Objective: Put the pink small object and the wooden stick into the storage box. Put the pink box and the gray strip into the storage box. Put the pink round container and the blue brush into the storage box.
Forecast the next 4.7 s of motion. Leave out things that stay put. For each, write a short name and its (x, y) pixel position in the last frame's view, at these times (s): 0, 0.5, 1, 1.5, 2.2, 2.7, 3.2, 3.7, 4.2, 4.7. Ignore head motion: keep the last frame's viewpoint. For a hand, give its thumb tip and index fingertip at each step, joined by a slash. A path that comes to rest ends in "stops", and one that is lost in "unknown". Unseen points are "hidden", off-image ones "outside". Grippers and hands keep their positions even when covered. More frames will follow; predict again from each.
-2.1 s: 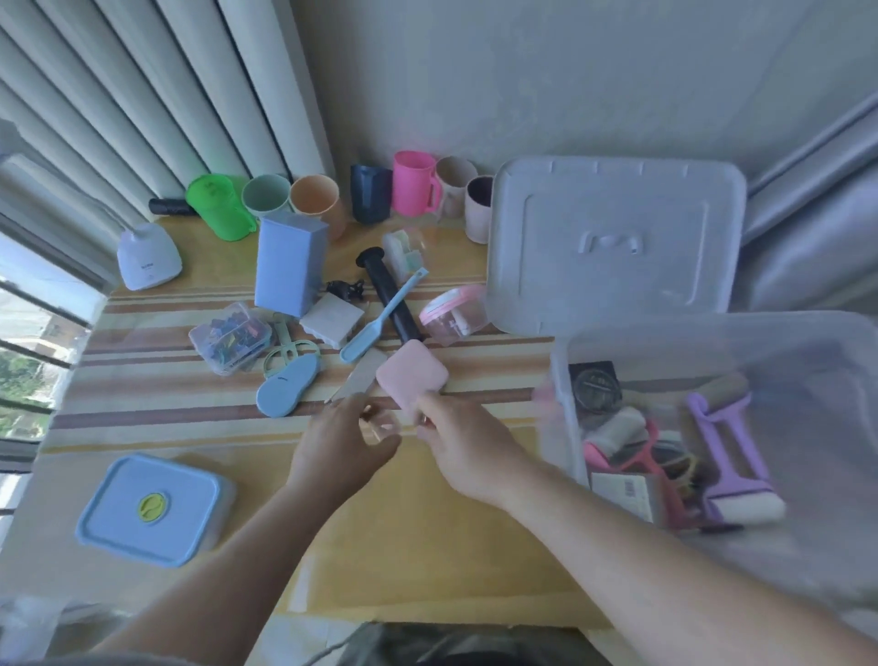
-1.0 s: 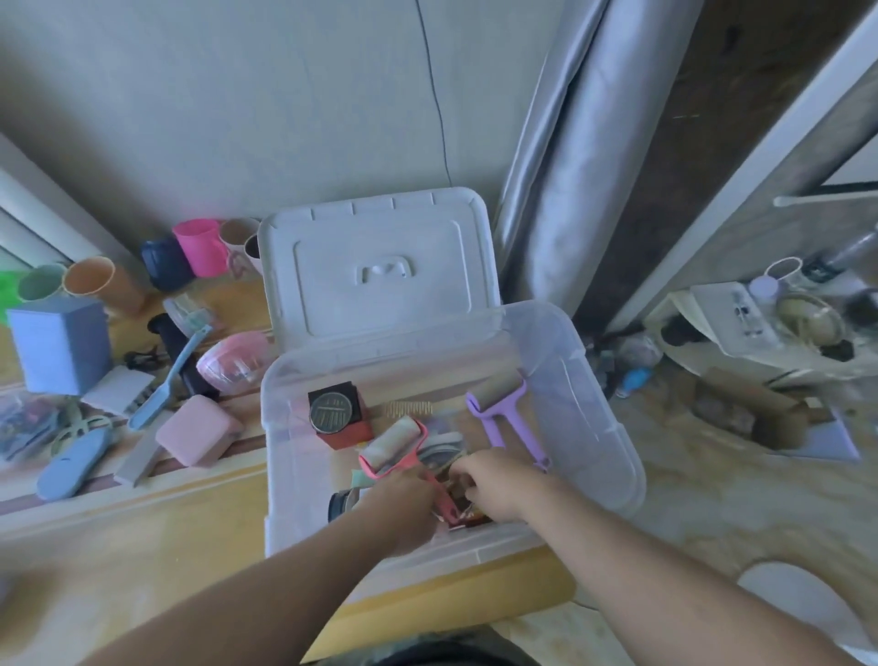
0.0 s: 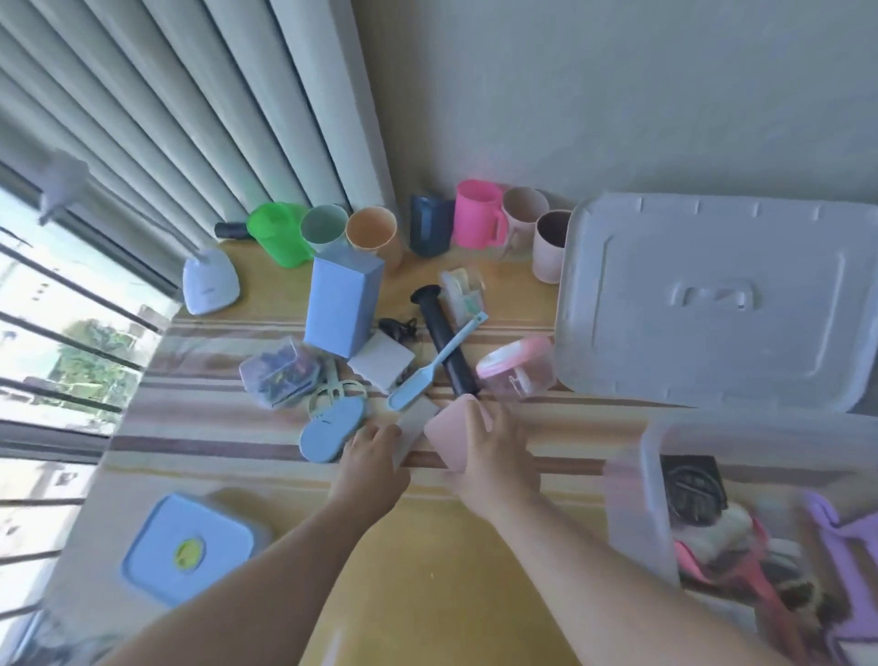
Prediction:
pink square box: (454, 430) (467, 490) (522, 494) outside outside stops
gray strip: (413, 427) (417, 480) (450, 452) outside (855, 589) (753, 509) hidden hidden hidden hidden
pink round container: (517, 367) (517, 367) (517, 367) (517, 367) (517, 367) (517, 367) (517, 367) (500, 376) (492, 535) (502, 519)
left hand: (400, 470)/(395, 434) (386, 509)/(397, 467) (441, 510)/(434, 440) (860, 646)/(862, 564) (843, 606)/(845, 549) (800, 600)/(821, 591) (461, 479)/(465, 451) (369, 512)/(374, 511) (454, 418)/(458, 413) (428, 447)/(441, 440)
right hand: (445, 472)/(467, 406) (467, 536)/(472, 447) (544, 577)/(529, 450) outside (858, 605)/(842, 551) (770, 523)/(764, 500) (595, 419)/(574, 383) (522, 394)/(493, 354) (494, 535)/(493, 475) (499, 488)/(497, 448)

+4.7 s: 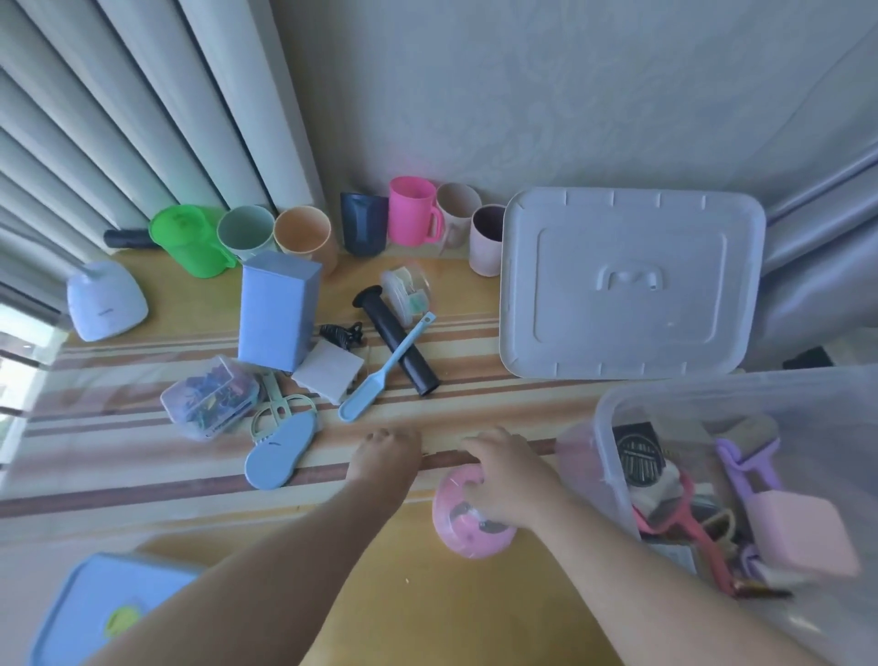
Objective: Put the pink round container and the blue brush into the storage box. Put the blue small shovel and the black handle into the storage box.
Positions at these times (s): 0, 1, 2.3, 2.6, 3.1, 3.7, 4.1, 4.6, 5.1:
pink round container: (473, 511) (475, 513) (475, 513) (475, 513) (486, 508) (699, 471) (770, 504) (730, 484) (731, 480)
blue long-handled brush: (384, 369) (391, 409) (758, 601) stops
small white floss pick: (416, 424) (378, 442) hidden hidden hidden hidden hidden hidden hidden
left hand: (390, 452)/(401, 443) (356, 484)/(364, 472) (798, 565)/(795, 553) (704, 496)/(703, 460) (517, 565)/(492, 467) (718, 541)/(790, 447) (760, 571)/(810, 504) (744, 565)/(763, 547) (350, 479)/(353, 451)
right hand: (468, 483)/(459, 443) (412, 417)/(415, 403) (781, 558)/(758, 549) (780, 512)/(812, 546) (695, 521)/(669, 493) (702, 573)/(760, 421) (786, 573)/(794, 470) (751, 527)/(769, 429) (460, 433)/(440, 397)

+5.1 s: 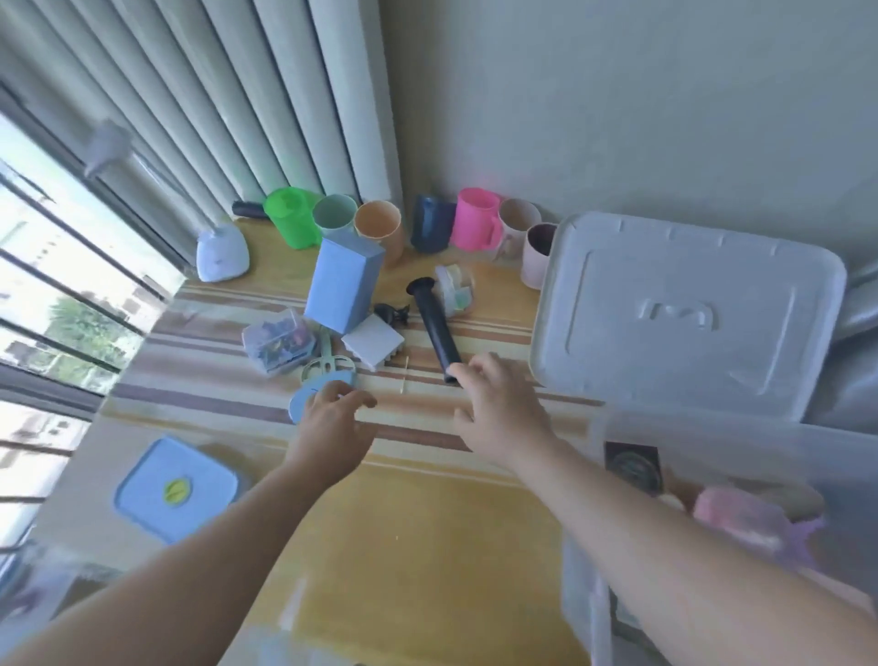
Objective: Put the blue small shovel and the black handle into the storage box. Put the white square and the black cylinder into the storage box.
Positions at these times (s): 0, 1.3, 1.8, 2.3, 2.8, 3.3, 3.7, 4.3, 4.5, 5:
blue oval shovel-shaped piece: (313, 395) (405, 455) (725, 549) (672, 587) (678, 616) (726, 627) (833, 565) stops
pale green ring-handled brush: (327, 363) (402, 419) (761, 551) (688, 610) (681, 598) (677, 598) (673, 597) stops
cotton swab: (405, 373) (424, 415) (800, 511) hidden hidden hidden hidden hidden hidden hidden
left hand: (364, 427)/(372, 406) (405, 488)/(397, 446) (749, 617)/(760, 528) (677, 624)/(690, 546) (675, 653)/(701, 591) (807, 659)/(742, 584) (758, 633)/(782, 576) (756, 565)/(778, 527) (577, 451)/(594, 419) (375, 384)/(375, 334)
right hand: (462, 408)/(452, 374) (434, 437)/(426, 413) (782, 543)/(816, 565) (737, 600)/(728, 592) (730, 634)/(708, 591) (755, 655)/(744, 593) (821, 584)/(865, 617) (750, 533)/(765, 484) (613, 438)/(612, 402) (428, 373)/(431, 366)

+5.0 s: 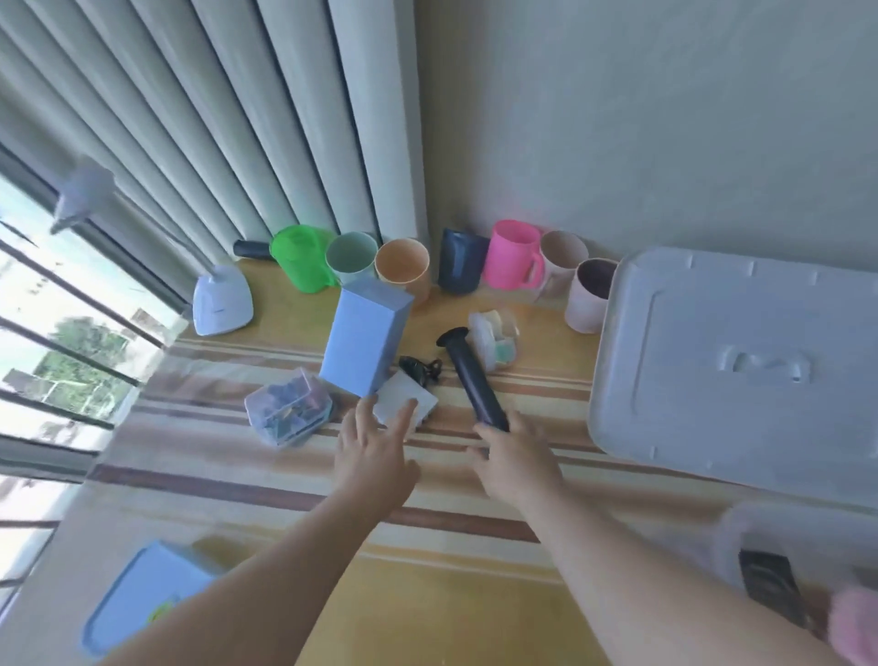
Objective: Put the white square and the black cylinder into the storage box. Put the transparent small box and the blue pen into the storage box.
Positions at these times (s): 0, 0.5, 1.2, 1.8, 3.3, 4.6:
white square lattice holder: (405, 400) (413, 461) (849, 602) outside hidden outside
black cylindrical grip: (475, 380) (488, 501) outside outside hidden hidden
small transparent box of clips: (289, 408) (289, 408) (289, 408) (289, 408) (289, 408) (449, 595)
blue pen: hidden (369, 411) (369, 411) (369, 411) (369, 411) (485, 566)
left hand: (408, 461)/(406, 399) (419, 500)/(402, 432) outside/(877, 530) outside (407, 490)/(422, 468) outside/(423, 539)
right hand: (472, 446)/(472, 433) (489, 573)/(470, 561) outside outside (532, 513)/(518, 491) (542, 648)/(527, 626)

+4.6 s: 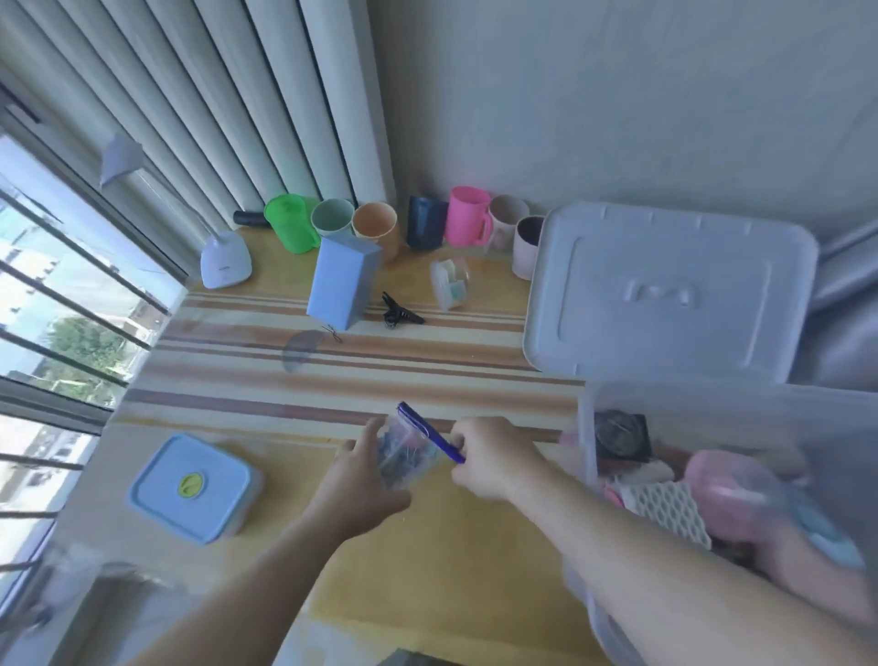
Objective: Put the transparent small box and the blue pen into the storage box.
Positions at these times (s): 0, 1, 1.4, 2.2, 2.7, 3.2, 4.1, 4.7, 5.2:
small transparent box of clips: (403, 450) (835, 539) outside outside outside outside outside (850, 493) (822, 539)
blue pen: (431, 433) (729, 566) stops
left hand: (405, 497)/(386, 417) outside/(808, 490) outside (864, 491)/(784, 294) (854, 482)/(836, 284) outside outside (864, 455)/(772, 435) (837, 497)/(745, 507)
right hand: (466, 475)/(456, 462) (874, 577)/(829, 519) outside outside outside outside outside (855, 531)/(871, 422) (851, 586)/(824, 497)

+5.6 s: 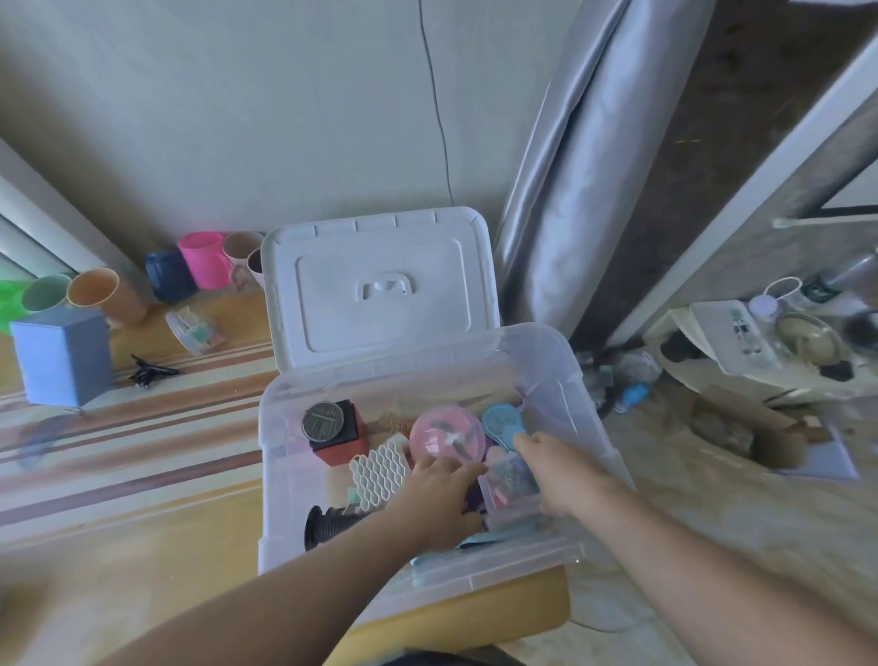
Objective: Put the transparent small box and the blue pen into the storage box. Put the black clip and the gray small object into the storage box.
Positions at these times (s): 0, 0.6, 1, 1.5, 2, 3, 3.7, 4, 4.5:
small transparent box of clips: (510, 483) (492, 480) hidden hidden hidden hidden hidden hidden hidden
black hair clip: (150, 372) (150, 372) (150, 372) (143, 368) (172, 405) (177, 495) (142, 536) (133, 531) (180, 539)
gray translucent disc: (41, 439) (41, 439) (41, 439) (41, 439) (74, 456) (127, 482) (129, 495) (116, 495) hidden
thin wire hairpin: (65, 415) (65, 415) (65, 415) (65, 415) (65, 415) (65, 415) (116, 512) (114, 511) hidden
left hand: (474, 516)/(482, 463) (440, 504)/(459, 467) (154, 432)/(157, 397) (33, 470)/(42, 427) (90, 462)/(113, 439) (82, 491)/(85, 468) (100, 504)/(103, 471) (82, 506)/(90, 489) (125, 511)/(133, 495)
right hand: (548, 501)/(523, 457) (467, 496)/(464, 426) (259, 413)/(237, 377) (122, 403)/(114, 376) (150, 408)/(147, 398) (162, 499)/(154, 471) (123, 511)/(125, 501) (120, 502)/(124, 500) (165, 508)/(165, 495)

